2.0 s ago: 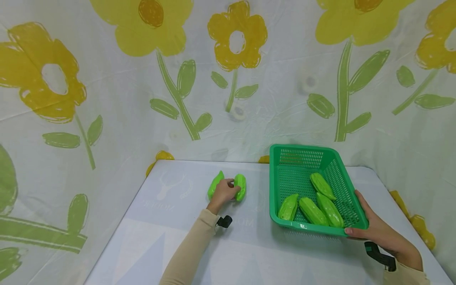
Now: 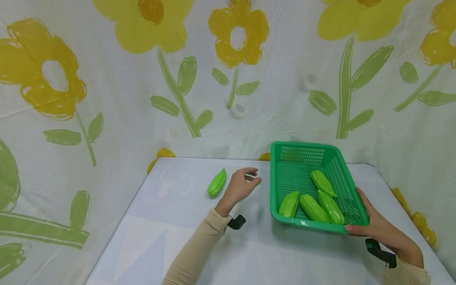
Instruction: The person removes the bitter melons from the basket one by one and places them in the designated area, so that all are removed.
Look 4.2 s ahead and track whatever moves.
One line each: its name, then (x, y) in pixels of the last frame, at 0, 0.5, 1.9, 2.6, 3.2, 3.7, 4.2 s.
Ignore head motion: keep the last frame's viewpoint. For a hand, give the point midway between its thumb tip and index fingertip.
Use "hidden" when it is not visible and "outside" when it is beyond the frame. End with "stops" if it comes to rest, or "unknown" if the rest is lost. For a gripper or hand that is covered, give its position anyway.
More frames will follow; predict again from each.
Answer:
left hand: (259, 174) (267, 180) (293, 189) (295, 202) (296, 206) stops

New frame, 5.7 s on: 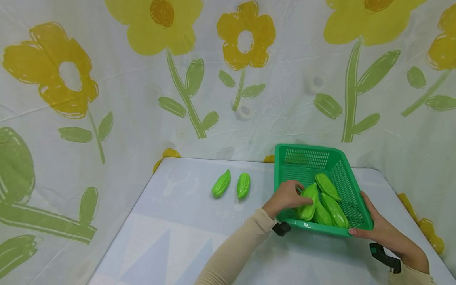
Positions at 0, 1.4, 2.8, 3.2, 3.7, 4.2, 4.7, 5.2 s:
green bitter melon: (308, 202) (297, 193) (247, 175) (235, 170) (224, 169) (217, 169) (211, 171) (207, 174)
left hand: (308, 197) (296, 187) (245, 169) (232, 165) (221, 164) (213, 165) (207, 166) (204, 171)

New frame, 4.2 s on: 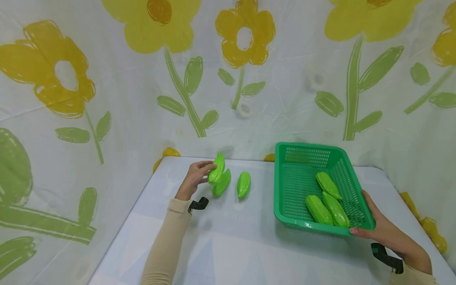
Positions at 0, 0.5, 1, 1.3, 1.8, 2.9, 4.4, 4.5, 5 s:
green bitter melon: (217, 169) (210, 170) (207, 174) (206, 176) (205, 178) (204, 181) stops
left hand: (213, 164) (207, 166) (203, 170) (202, 172) (202, 175) (201, 176) (228, 169) (232, 169) (258, 178)

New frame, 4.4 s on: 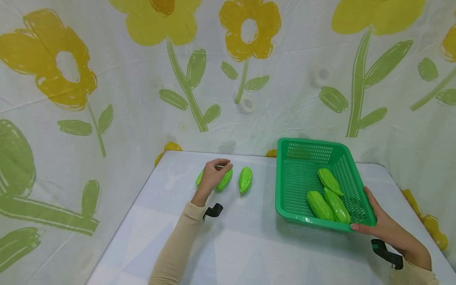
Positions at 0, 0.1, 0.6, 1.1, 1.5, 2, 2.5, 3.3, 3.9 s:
left hand: (230, 164) (234, 165) (261, 174) (285, 185) (299, 192) (309, 192) (316, 193) stops

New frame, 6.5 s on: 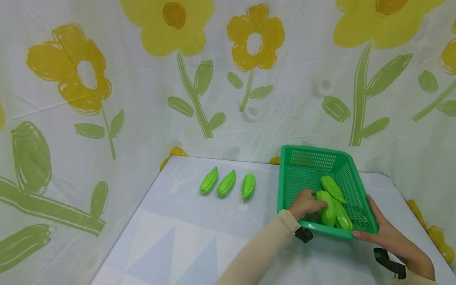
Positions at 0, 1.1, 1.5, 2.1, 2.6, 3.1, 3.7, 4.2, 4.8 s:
green bitter melon: (326, 208) (319, 198) (315, 194) (296, 188) (281, 185) (265, 182) (247, 181) (231, 182) (217, 188)
left hand: (322, 202) (314, 188) (310, 184) (291, 179) (275, 177) (259, 174) (241, 174) (224, 175) (210, 183)

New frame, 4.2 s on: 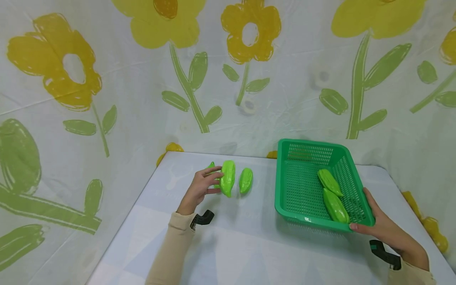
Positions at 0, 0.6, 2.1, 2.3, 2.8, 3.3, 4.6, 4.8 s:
green bitter melon: (227, 177) (214, 184) (204, 204) stops
left hand: (221, 171) (207, 179) (199, 197) (199, 197) (198, 198) (198, 189) (235, 177) (242, 175)

